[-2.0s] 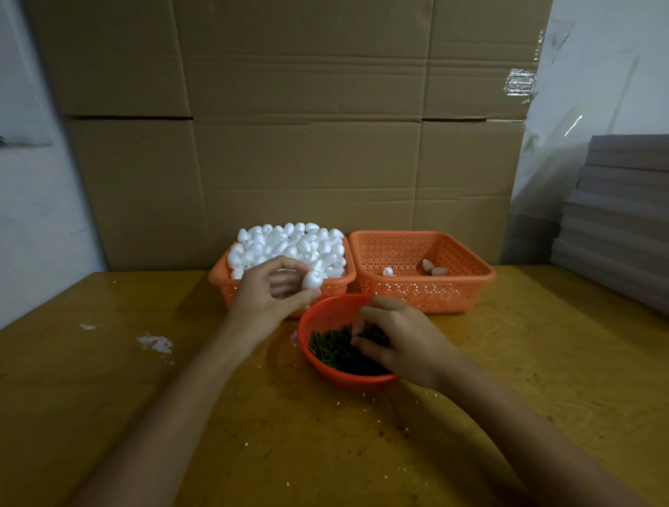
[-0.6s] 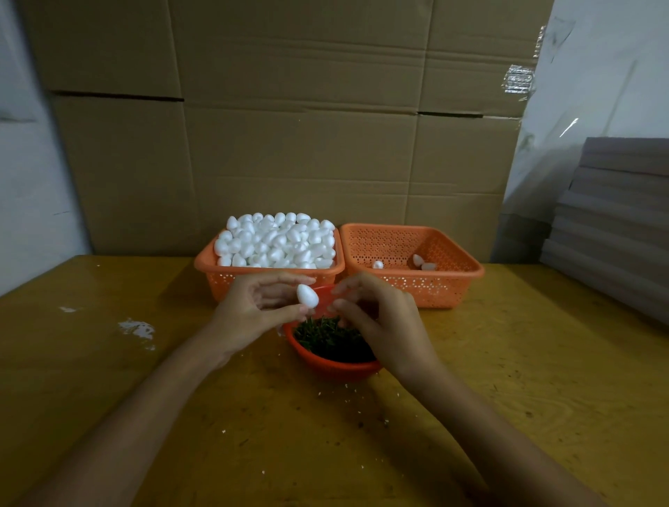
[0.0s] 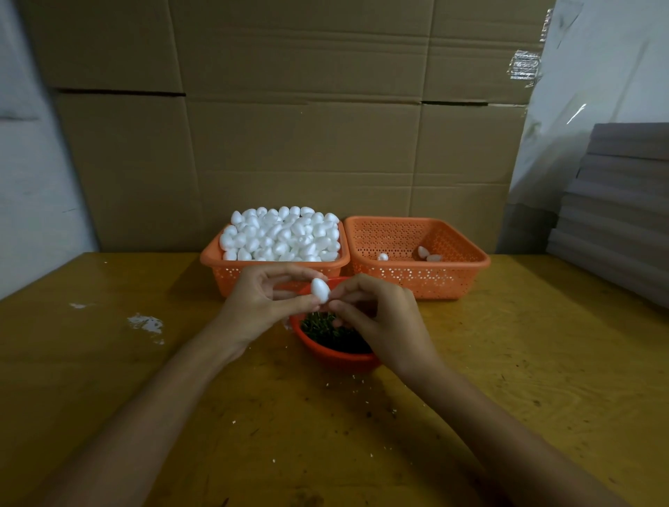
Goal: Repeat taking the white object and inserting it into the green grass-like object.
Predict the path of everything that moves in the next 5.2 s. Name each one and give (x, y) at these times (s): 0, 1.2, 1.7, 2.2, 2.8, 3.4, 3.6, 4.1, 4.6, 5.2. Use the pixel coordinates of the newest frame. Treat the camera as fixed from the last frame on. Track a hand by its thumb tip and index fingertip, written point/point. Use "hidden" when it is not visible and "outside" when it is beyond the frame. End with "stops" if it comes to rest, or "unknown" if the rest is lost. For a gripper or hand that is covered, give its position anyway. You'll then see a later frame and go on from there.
left hand: (320, 301)/(321, 277) (318, 308)/(322, 291) (322, 304)/(323, 286) (322, 303)/(322, 283) (316, 293)/(318, 275) (316, 287)/(320, 271) (317, 291)/(320, 274) (318, 291)/(320, 276) (317, 298)/(321, 277) (319, 300)/(316, 259)
right hand: (332, 306)/(333, 298) (355, 291)/(358, 288) (349, 296)/(361, 295) (348, 304)/(353, 302) (350, 287)/(353, 294) (346, 289)/(356, 294) (347, 293)/(351, 298) (364, 282)/(352, 274) (361, 276)/(365, 278) (360, 277)/(364, 280)

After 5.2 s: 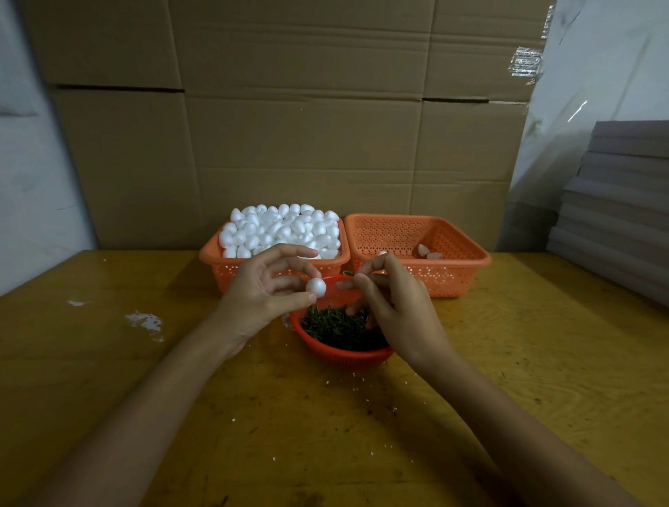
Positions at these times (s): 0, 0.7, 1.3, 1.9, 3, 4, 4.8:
white foam egg: (316, 287) (316, 285) (315, 279) (317, 278) (323, 286) (334, 290) (331, 287)
short green stem: (349, 274) (348, 274) (343, 280) (339, 279) (338, 297) (334, 305) (331, 304)
left hand: (319, 298)/(316, 256) (322, 295)/(323, 269) (315, 284)/(315, 268) (318, 284)/(318, 265) (325, 294)/(320, 255) (335, 297)/(331, 263) (328, 290)/(326, 269)
right hand: (360, 274)/(364, 278) (361, 275)/(364, 278) (352, 281)/(356, 284) (350, 280)/(355, 282) (340, 297)/(354, 287) (335, 305)/(350, 290) (332, 305)/(345, 295)

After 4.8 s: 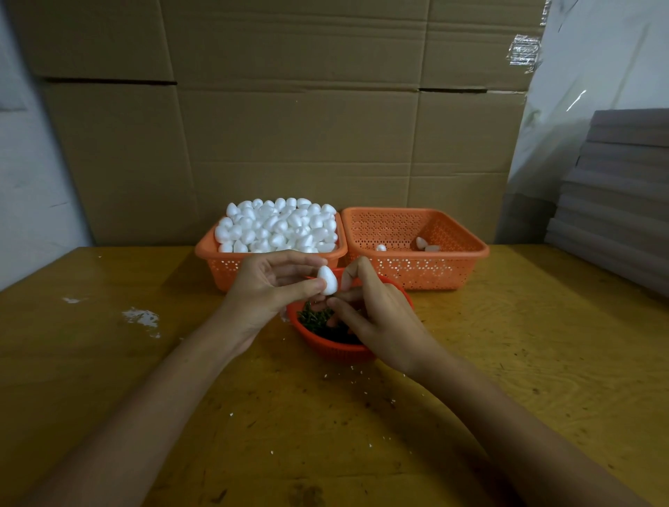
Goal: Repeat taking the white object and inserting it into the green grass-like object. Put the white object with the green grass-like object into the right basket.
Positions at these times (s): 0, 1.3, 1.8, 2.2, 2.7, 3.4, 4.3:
white foam egg: hidden hidden hidden hidden (240, 234) (272, 230) (303, 282)
left hand: (324, 283)/(323, 262) (311, 275)/(319, 273) (285, 254)/(292, 246) (262, 239)/(255, 222) (244, 251)/(254, 242) (280, 237)/(278, 219) (294, 282)/(300, 264)
right hand: (329, 298)/(342, 288) (420, 239)/(419, 219) (333, 323)/(323, 316) (333, 323)/(323, 318) (332, 323)/(323, 316) (341, 331)/(332, 323) (345, 302)/(333, 288)

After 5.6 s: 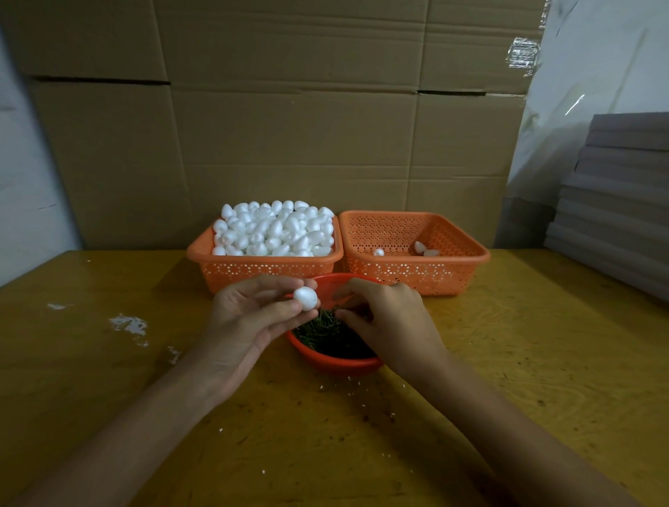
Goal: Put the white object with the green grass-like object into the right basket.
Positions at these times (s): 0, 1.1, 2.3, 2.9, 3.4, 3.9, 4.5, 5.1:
short green stem: hidden hidden hidden (343, 282) (331, 286) (331, 289) stops
left hand: (302, 306)/(304, 285) (314, 309)/(312, 282) (299, 290)/(298, 265) (301, 291)/(293, 281) (303, 301)/(306, 279) (311, 306)/(315, 285) (306, 305)/(311, 284) (307, 304)/(310, 281)
right hand: (337, 311)/(334, 291) (334, 315)/(342, 309) (338, 294)/(341, 292) (352, 274)/(350, 277) (343, 274)/(344, 279) (334, 276)/(337, 285) stops

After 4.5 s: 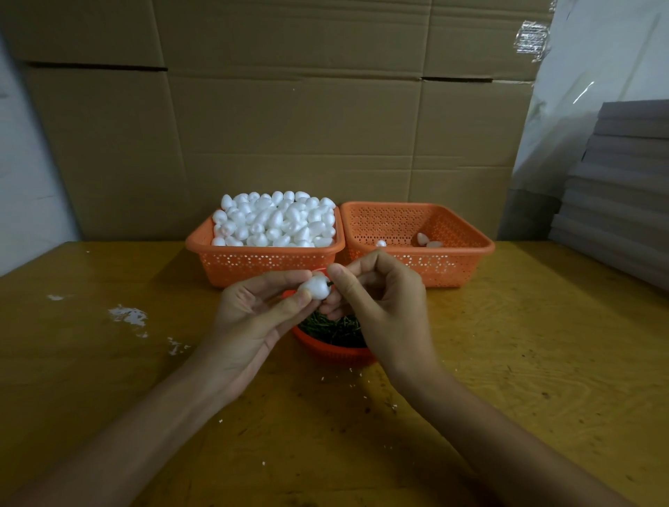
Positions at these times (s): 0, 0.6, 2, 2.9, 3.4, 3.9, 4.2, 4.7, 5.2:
white foam egg: (315, 287) (315, 285) (310, 284) (446, 237) hidden hidden hidden hidden hidden
short green stem: (329, 282) (330, 282) (311, 302) (445, 249) hidden hidden hidden hidden hidden
left hand: (307, 295)/(312, 274) (308, 294)/(311, 271) (312, 289)/(305, 264) (344, 339)/(349, 328) (345, 339)/(350, 340) (337, 329)/(329, 346) (316, 260)/(319, 247) (325, 236)/(307, 261) (310, 232)/(297, 241)
right hand: (334, 268)/(340, 279) (333, 270)/(336, 278) (313, 305)/(345, 288) (443, 253)/(447, 253) (457, 227)/(456, 220) (327, 313)/(338, 337) (319, 328)/(319, 326) (320, 327)/(326, 330) (320, 329)/(325, 329)

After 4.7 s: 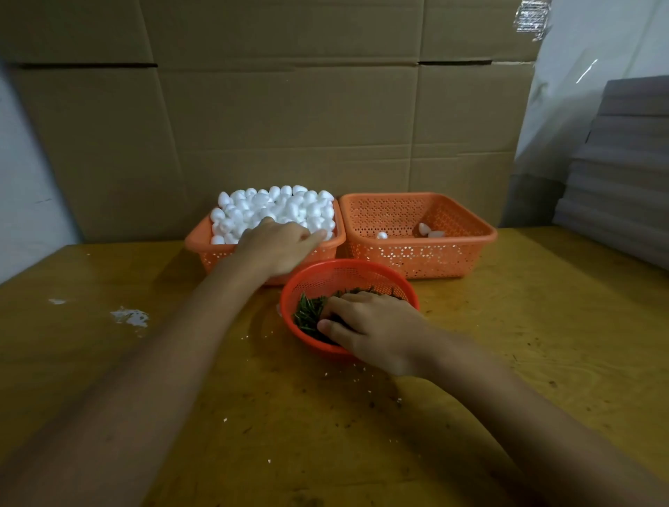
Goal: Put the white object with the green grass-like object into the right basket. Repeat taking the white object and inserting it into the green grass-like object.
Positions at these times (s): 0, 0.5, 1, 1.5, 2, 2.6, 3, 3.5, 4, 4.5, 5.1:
white foam egg: hidden (285, 228) (323, 268) (331, 281) (322, 274) (329, 275) (329, 276) (334, 279) (335, 283) (338, 284) (334, 276)
left hand: (324, 231)/(307, 257) (309, 227)/(296, 237) (334, 282)/(317, 258) (341, 295)/(327, 268) (334, 292)/(332, 260) (338, 293)/(331, 264) (339, 295)/(334, 265) (336, 300)/(328, 273) (340, 301)/(338, 275) (342, 302)/(344, 271) (344, 296)/(337, 264)
right hand: (321, 323)/(328, 326) (322, 326)/(327, 325) (321, 326)/(329, 324) (322, 325)/(329, 320) (340, 335)/(327, 323) (338, 337)/(326, 325) (337, 335)/(326, 324) (338, 335)/(326, 323) (339, 334)/(327, 323) (337, 335)/(327, 325) (333, 332)/(327, 325)

